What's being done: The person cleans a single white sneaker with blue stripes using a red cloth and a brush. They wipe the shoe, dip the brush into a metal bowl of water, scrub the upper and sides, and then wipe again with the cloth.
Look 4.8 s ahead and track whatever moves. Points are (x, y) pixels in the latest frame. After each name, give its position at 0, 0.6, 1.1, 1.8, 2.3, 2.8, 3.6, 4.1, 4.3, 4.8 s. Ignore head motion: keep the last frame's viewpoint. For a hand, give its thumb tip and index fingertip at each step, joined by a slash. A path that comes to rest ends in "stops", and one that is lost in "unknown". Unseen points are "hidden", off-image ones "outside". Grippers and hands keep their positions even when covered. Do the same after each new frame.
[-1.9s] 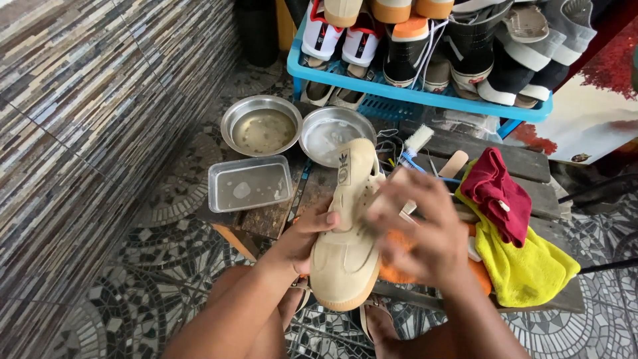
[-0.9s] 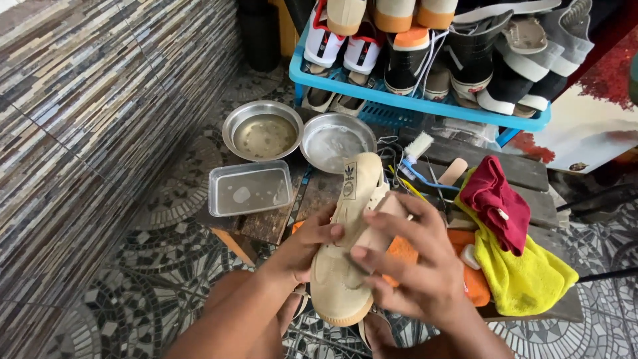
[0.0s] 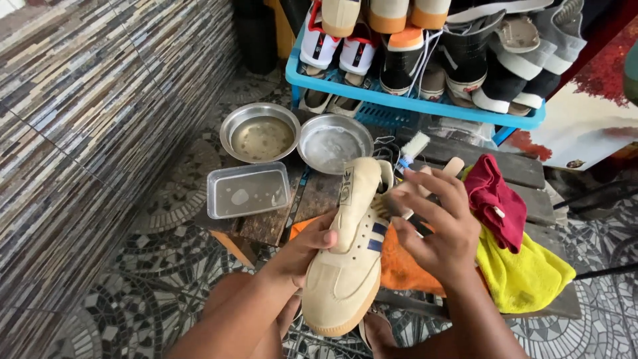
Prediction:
wooden block scrub brush: (404, 196) (386, 214) (410, 188) (410, 188) (389, 213) (382, 216) (398, 194) (413, 191) (401, 193) (427, 186)
right hand: (396, 218)/(394, 198) (378, 248)/(376, 228) (399, 208)/(399, 187) (397, 209)/(399, 187) (378, 243)/(385, 220) (375, 256)/(370, 234) (384, 219)/(384, 199) (395, 214)/(396, 193) (383, 211)/(385, 190) (416, 203)/(420, 184)

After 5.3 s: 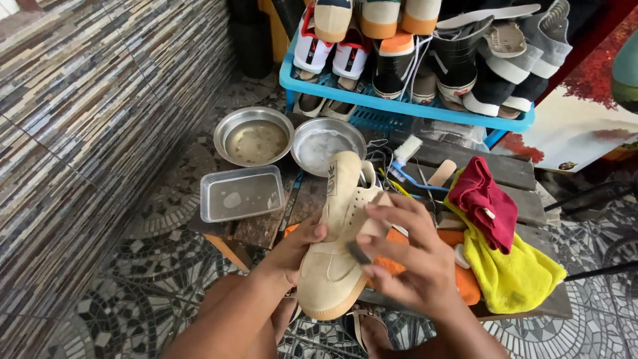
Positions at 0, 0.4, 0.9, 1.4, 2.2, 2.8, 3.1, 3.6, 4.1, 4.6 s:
cream sneaker with blue stripes: (339, 237) (339, 237) (336, 233) (334, 230) (337, 230) (331, 232) (330, 230) (327, 227) (327, 227) (329, 234)
wooden block scrub brush: (371, 228) (370, 231) (387, 206) (363, 238) (400, 213) (381, 221) (373, 230) (384, 209) (370, 230) (397, 210)
left hand: (326, 229)/(357, 213) (323, 228)/(355, 221) (320, 223)/(354, 220) (324, 219)/(362, 222) (317, 220)/(351, 217) (307, 224)/(356, 209) (304, 220)/(360, 209) (291, 219)/(351, 210) (299, 217)/(357, 205) (302, 237)/(341, 193)
right hand: (366, 267)/(362, 242) (360, 273)/(365, 247) (374, 230)/(384, 210) (351, 283)/(353, 259) (395, 235)/(400, 210) (377, 239)/(381, 218) (372, 260)/(372, 230) (371, 239)/(387, 218) (366, 267)/(369, 240) (391, 227)/(397, 207)

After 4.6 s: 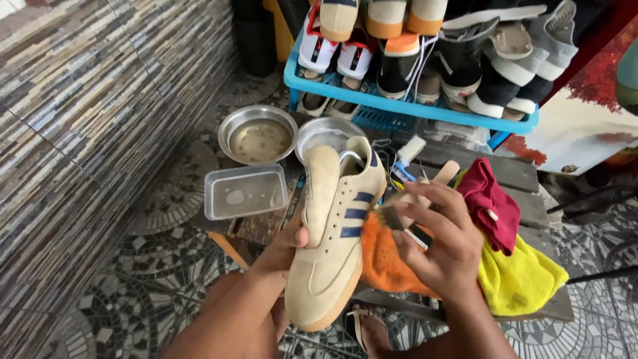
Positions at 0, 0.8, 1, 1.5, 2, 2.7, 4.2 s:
wooden block scrub brush: (402, 210) (380, 224) (373, 245) (377, 243) (385, 221) (387, 215) (374, 226)
left hand: (306, 235)/(345, 193) (314, 235)/(345, 200) (323, 239)/(347, 197) (319, 236)/(346, 200) (311, 235)/(336, 200) (328, 227)/(352, 209) (327, 227)/(360, 210)
right hand: (396, 227)/(402, 207) (379, 242)/(378, 218) (372, 279)/(365, 255) (383, 270)/(371, 256) (383, 235)/(382, 212) (372, 240)/(386, 219) (362, 254)/(375, 242)

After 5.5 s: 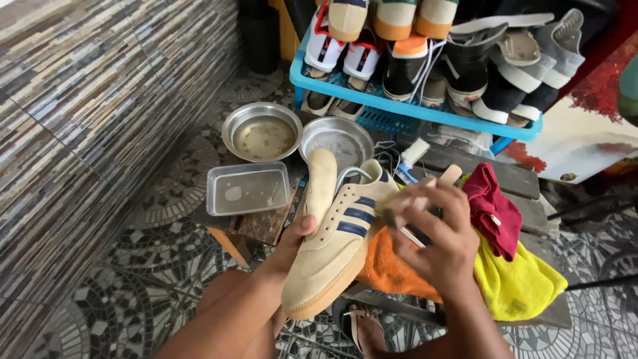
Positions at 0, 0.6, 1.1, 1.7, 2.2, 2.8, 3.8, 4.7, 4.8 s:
wooden block scrub brush: (404, 206) (398, 203) (378, 225) (392, 212) (381, 224) (381, 225) (398, 227) (389, 223) (379, 245)
left hand: (312, 218)/(351, 213) (313, 218)/(357, 212) (324, 222)/(373, 205) (321, 222)/(358, 212) (324, 222)/(355, 201) (329, 224)/(364, 205) (320, 231)/(360, 200) (338, 219)/(352, 199) (339, 219)/(350, 197)
right hand: (394, 228)/(403, 214) (383, 221)/(395, 206) (372, 253)/(377, 230) (390, 224)/(403, 207) (383, 253)/(391, 224) (383, 238)/(379, 218) (400, 238)/(401, 218) (387, 235)/(388, 213) (379, 269)/(375, 242)

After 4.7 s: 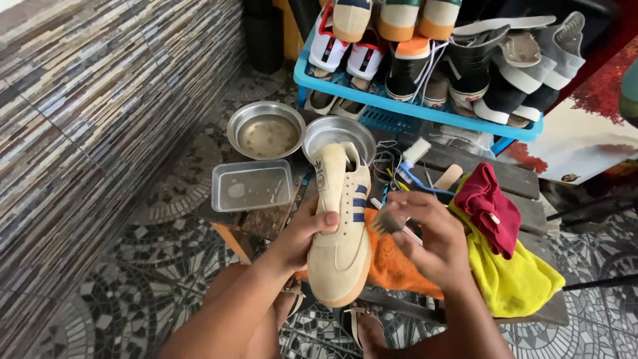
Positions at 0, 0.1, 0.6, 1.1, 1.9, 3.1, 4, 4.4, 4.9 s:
cream sneaker with blue stripes: (341, 223) (341, 224) (342, 230) (339, 226) (343, 227) (345, 235) (345, 243) stops
wooden block scrub brush: (390, 219) (380, 241) (383, 231) (390, 225) (399, 215) (371, 244) (401, 201) (410, 202) (392, 219)
left hand: (340, 215)/(354, 197) (341, 215)/(352, 194) (349, 220)/(365, 200) (331, 217)/(363, 207) (337, 218)/(367, 207) (343, 218)/(377, 228) (339, 226)/(367, 233) stops
right hand: (388, 231)/(389, 210) (380, 263)/(376, 237) (385, 251)/(374, 228) (388, 241)/(390, 218) (394, 232)/(401, 208) (367, 294)/(368, 273) (390, 221)/(402, 202) (396, 216)/(406, 202) (387, 242)/(398, 220)

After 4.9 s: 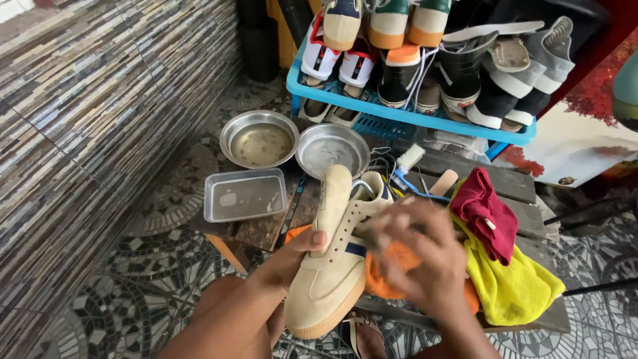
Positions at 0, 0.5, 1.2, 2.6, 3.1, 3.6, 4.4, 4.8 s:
cream sneaker with blue stripes: (334, 252) (336, 252) (336, 252) (327, 238) (323, 233) (321, 238) (322, 234) (323, 232)
wooden block scrub brush: (382, 225) (370, 230) (369, 228) (368, 229) (385, 212) (385, 215) (380, 215) (374, 216)
left hand: (326, 237)/(362, 239) (330, 238)/(365, 226) (330, 244)/(366, 228) (307, 226)/(358, 214) (301, 221)/(343, 220) (297, 227)/(348, 221) (300, 222)/(352, 223) (301, 217)/(354, 218)
right hand: (378, 248)/(388, 226) (371, 249)/(380, 223) (373, 241)/(381, 219) (366, 248)/(378, 221) (379, 223)/(387, 205) (380, 226)/(394, 209) (366, 240)/(379, 221) (361, 244)/(374, 221)

